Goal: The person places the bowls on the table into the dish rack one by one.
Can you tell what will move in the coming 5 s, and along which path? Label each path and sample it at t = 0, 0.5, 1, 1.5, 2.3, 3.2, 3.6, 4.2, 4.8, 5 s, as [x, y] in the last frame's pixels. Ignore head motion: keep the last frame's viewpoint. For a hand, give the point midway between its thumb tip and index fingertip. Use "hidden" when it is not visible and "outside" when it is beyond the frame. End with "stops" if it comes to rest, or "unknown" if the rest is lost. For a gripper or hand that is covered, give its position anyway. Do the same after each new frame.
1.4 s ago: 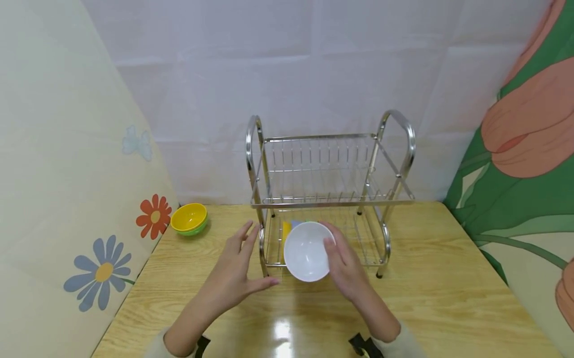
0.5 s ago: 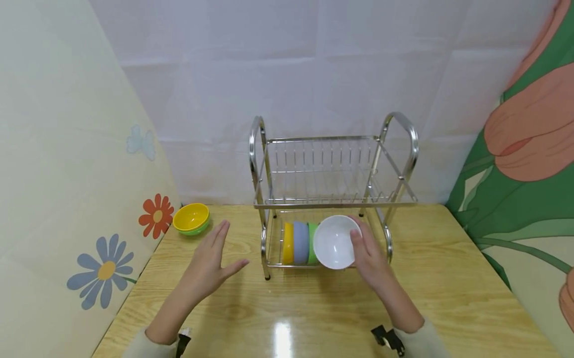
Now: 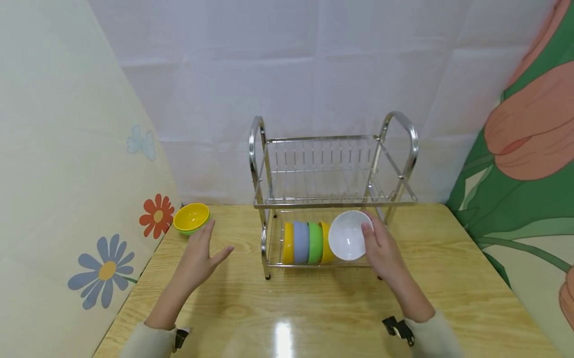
white bowl: [350, 236] [357, 231] [361, 231] [359, 235] [348, 241] [341, 244] stops
left hand: [223, 235] [212, 232] [201, 229] [193, 226] [182, 222] [185, 224] [185, 223] [187, 223] stops
right hand: [367, 217] [374, 213] [375, 213] [367, 216] [352, 220] [339, 222] [335, 226] stops

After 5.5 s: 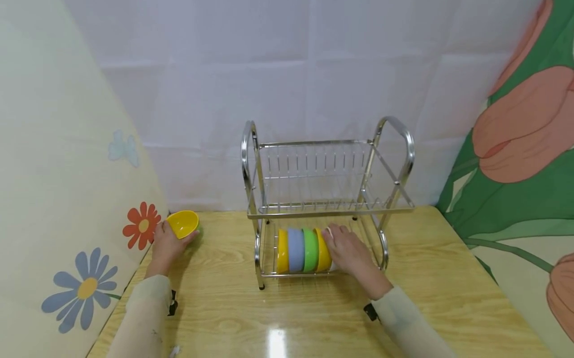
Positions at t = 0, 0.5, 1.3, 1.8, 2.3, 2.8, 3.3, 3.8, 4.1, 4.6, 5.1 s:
yellow bowl: [182, 224] [180, 223] [174, 223] [178, 224] [186, 229] [195, 239] [207, 251] [222, 259] [234, 261] [247, 264] [254, 265]
left hand: [179, 228] [176, 226] [170, 225] [174, 227] [182, 232] [191, 242] [205, 255] [221, 264] [234, 266] [245, 269] [253, 269]
right hand: [327, 229] [328, 228] [330, 226] [337, 224] [346, 225] [348, 228] [335, 234] [321, 240] [312, 242] [301, 244] [289, 246]

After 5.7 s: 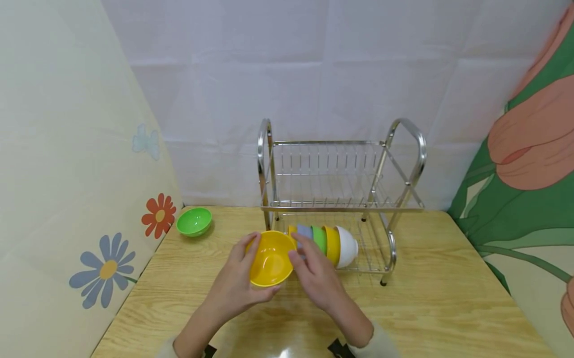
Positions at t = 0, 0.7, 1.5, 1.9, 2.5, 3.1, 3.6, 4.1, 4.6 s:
yellow bowl: [272, 259] [280, 259] [288, 258] [292, 259] [302, 259] [318, 257] [331, 257] [345, 255] [357, 251]
left hand: [272, 262] [281, 262] [290, 262] [291, 265] [284, 259] [265, 255] [249, 251] [238, 247] [229, 242]
right hand: [291, 242] [292, 242] [300, 237] [302, 237] [309, 238] [327, 236] [340, 237] [355, 235] [369, 231]

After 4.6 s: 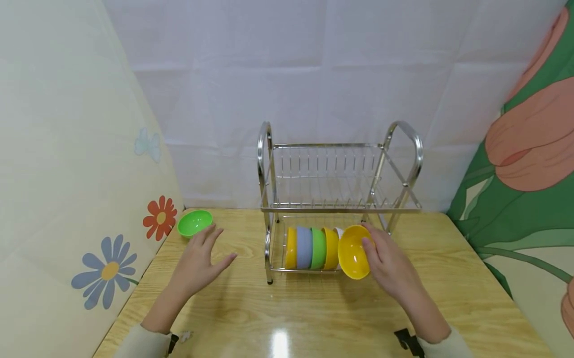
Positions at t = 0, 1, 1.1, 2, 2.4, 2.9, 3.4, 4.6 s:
yellow bowl: [356, 252] [373, 247] [373, 247] [371, 247] [369, 248] [363, 247] [360, 248] [353, 248]
left hand: [229, 243] [206, 231] [204, 230] [187, 227] stops
right hand: [367, 232] [384, 226] [384, 226] [377, 228] [374, 227] [366, 229] [362, 230] [354, 231]

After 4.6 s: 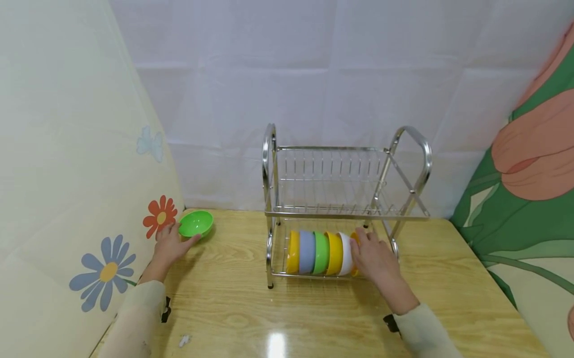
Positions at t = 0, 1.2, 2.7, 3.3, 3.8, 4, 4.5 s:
green bowl: [196, 224] [198, 223] [195, 225] [195, 225] [199, 226] [201, 228] [210, 233]
left hand: [188, 231] [195, 227] [191, 228] [190, 228] [195, 229] [198, 231] [206, 236]

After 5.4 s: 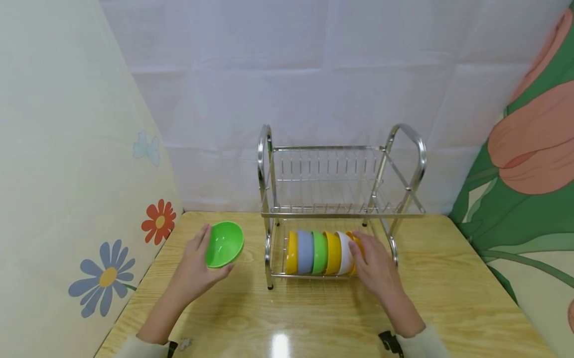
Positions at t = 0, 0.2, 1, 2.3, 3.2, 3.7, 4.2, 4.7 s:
green bowl: [223, 245] [229, 247] [256, 256] [293, 267] [305, 271] [310, 272] [311, 277] [313, 277]
left hand: [222, 247] [228, 249] [255, 260] [292, 271] [304, 276] [312, 277] [319, 280] [320, 282]
right hand: [355, 238] [354, 239] [346, 241] [327, 248] [321, 252] [321, 252] [319, 257] [317, 261]

